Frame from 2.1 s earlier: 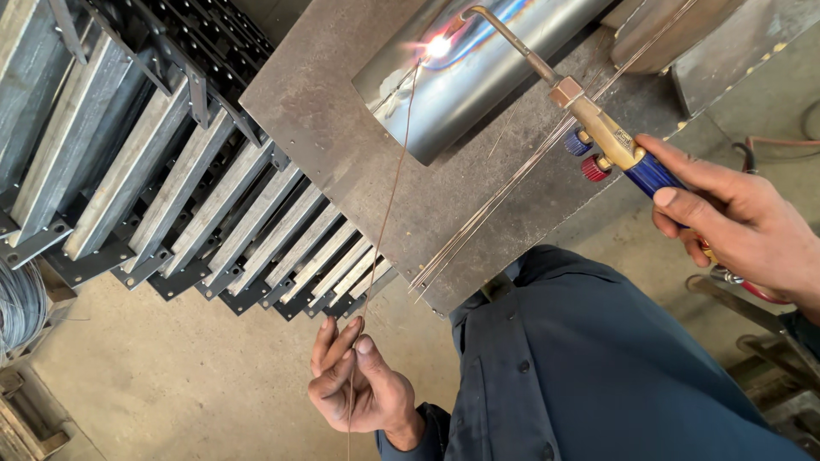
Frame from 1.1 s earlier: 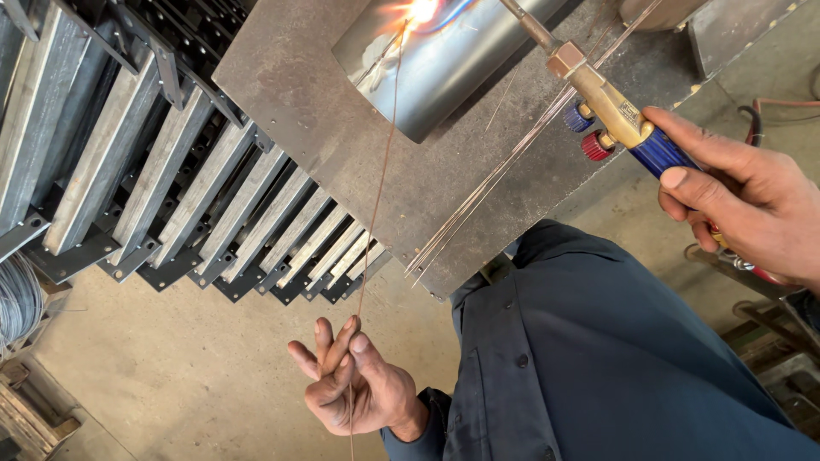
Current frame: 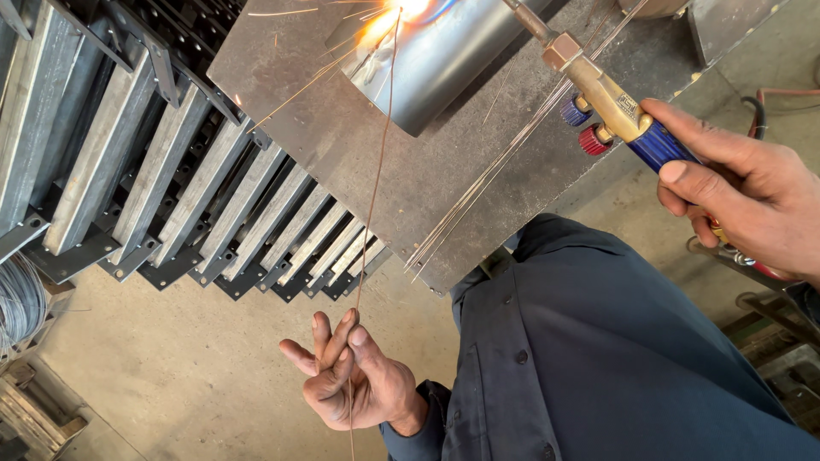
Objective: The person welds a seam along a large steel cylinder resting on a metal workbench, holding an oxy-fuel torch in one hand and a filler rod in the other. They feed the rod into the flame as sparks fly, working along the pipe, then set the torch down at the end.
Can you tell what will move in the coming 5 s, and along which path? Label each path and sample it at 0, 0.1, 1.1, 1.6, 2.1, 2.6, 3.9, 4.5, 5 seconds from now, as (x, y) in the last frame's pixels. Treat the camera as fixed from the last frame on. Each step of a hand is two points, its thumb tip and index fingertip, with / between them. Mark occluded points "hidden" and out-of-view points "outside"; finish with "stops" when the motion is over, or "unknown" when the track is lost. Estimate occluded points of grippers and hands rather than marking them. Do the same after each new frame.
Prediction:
brass welding torch with blue handle: (605, 97) (604, 98) (598, 99) (596, 100) (600, 99) (597, 100) (594, 102) (597, 97) (589, 105)
right hand: (675, 175)/(656, 118) (674, 175)/(655, 118) (668, 174)/(648, 119) (667, 177)/(647, 121) (669, 176)/(652, 120) (668, 177)/(648, 121) (663, 178)/(645, 121) (664, 174)/(645, 118) (658, 179)/(639, 123)

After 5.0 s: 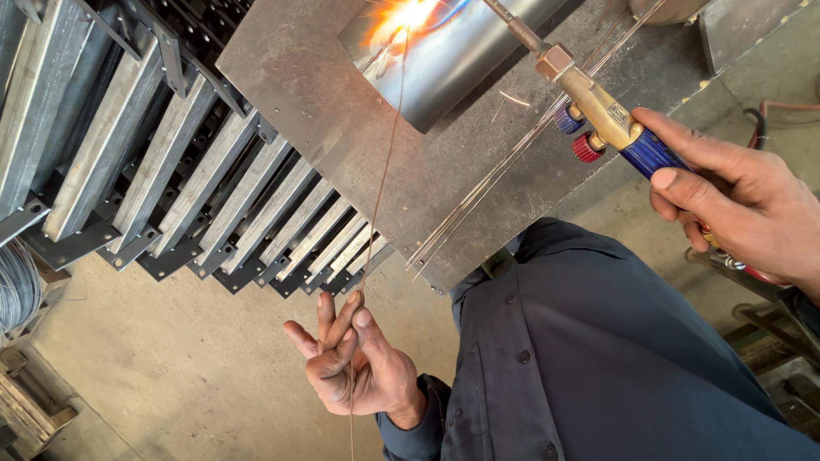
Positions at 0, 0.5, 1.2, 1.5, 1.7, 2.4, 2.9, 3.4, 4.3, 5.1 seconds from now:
thin copper-coloured filler rod: (370, 243) (370, 242) (367, 245) (367, 246) (371, 243) (366, 250) (366, 251) (365, 249) (363, 257) (359, 256)
left hand: (356, 314)/(352, 340) (357, 311)/(354, 337) (354, 311)/(351, 336) (355, 309)/(352, 335) (359, 304)/(355, 333) (356, 305)/(353, 332) (358, 306)/(354, 333) (357, 297)/(355, 322) (357, 300)/(354, 327) (354, 293)/(351, 320)

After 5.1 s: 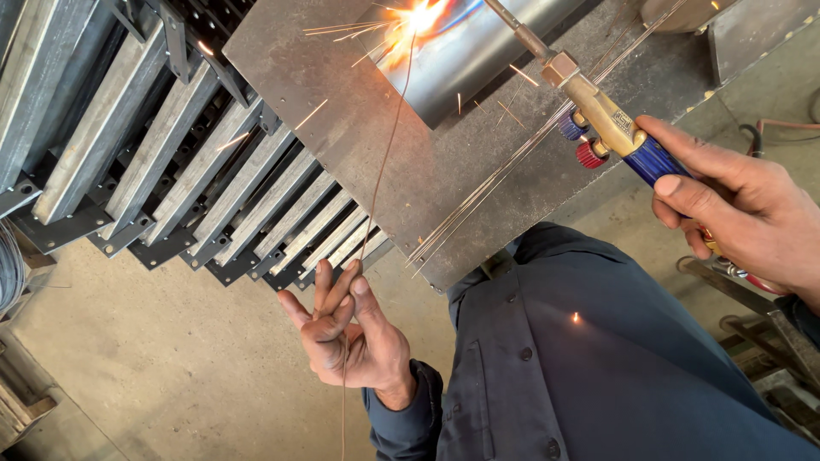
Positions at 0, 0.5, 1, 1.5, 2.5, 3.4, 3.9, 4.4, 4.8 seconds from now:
brass welding torch with blue handle: (601, 114) (600, 117) (598, 118) (597, 119) (596, 122) (601, 132) (597, 128) (596, 122) (594, 120)
thin copper-coloured filler rod: (364, 246) (362, 250) (362, 251) (359, 254) (357, 254) (357, 262) (348, 263) (345, 258) (344, 257)
left hand: (358, 283)/(354, 310) (356, 283)/(352, 309) (355, 281)/(353, 309) (354, 281)/(350, 308) (351, 278)/(350, 304) (353, 284)/(349, 312) (340, 294)/(331, 319) (337, 292)/(333, 322) (336, 280)/(333, 309)
right hand: (669, 188)/(651, 133) (669, 191)/(649, 136) (666, 194)/(647, 138) (666, 194)/(646, 138) (665, 197)/(644, 141) (674, 203)/(651, 151) (670, 198)/(646, 147) (667, 193)/(645, 142) (665, 193)/(642, 141)

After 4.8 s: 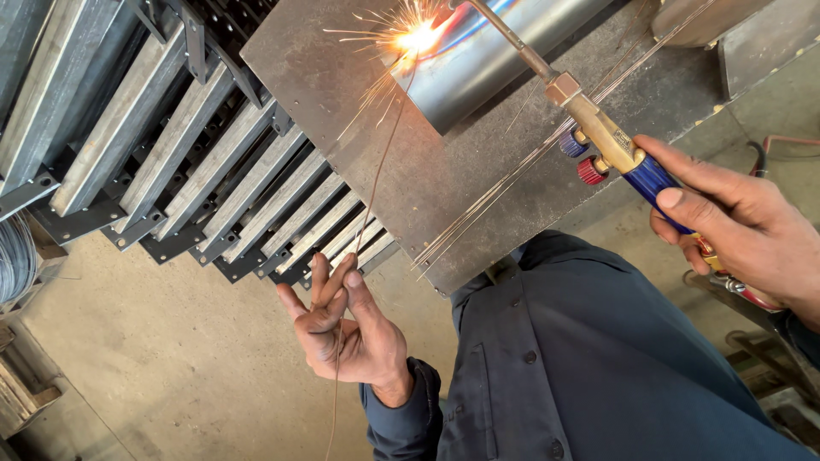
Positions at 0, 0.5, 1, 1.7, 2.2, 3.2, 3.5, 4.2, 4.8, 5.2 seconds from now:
left hand: (349, 275)/(345, 303) (351, 275)/(347, 304) (353, 276)/(349, 304) (353, 271)/(349, 298) (356, 268)/(351, 297) (351, 269)/(347, 297) (343, 280)/(337, 302) (340, 289)/(335, 315) (340, 279)/(336, 306) (342, 276)/(337, 307)

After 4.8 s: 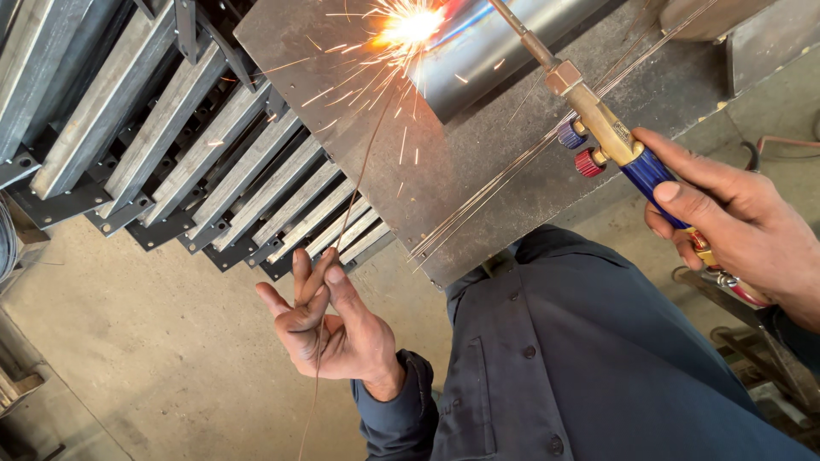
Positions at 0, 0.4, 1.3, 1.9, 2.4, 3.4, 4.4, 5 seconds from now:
brass welding torch with blue handle: (601, 122) (600, 123) (603, 130) (598, 134) (594, 135) (596, 138) (589, 139) (581, 142)
thin copper-coloured filler rod: (338, 246) (338, 249) (337, 255) (336, 257) (336, 257) (334, 259) stops
right hand: (664, 194)/(646, 145) (663, 194)/(644, 145) (665, 204)/(648, 152) (664, 207)/(644, 156) (661, 207)/(641, 157) (664, 208)/(643, 158) (653, 211)/(634, 161) (644, 211)/(626, 162)

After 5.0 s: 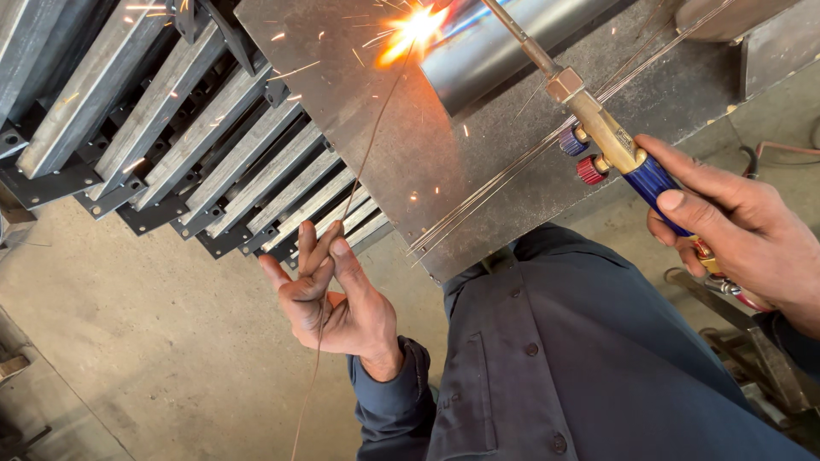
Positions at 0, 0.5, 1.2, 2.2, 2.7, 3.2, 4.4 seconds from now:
brass welding torch with blue handle: (602, 128) (600, 132) (593, 138) (594, 141) (588, 141) stops
right hand: (668, 203)/(649, 151) (664, 205)/(646, 154) (658, 212)/(638, 160) (653, 215)/(637, 166) stops

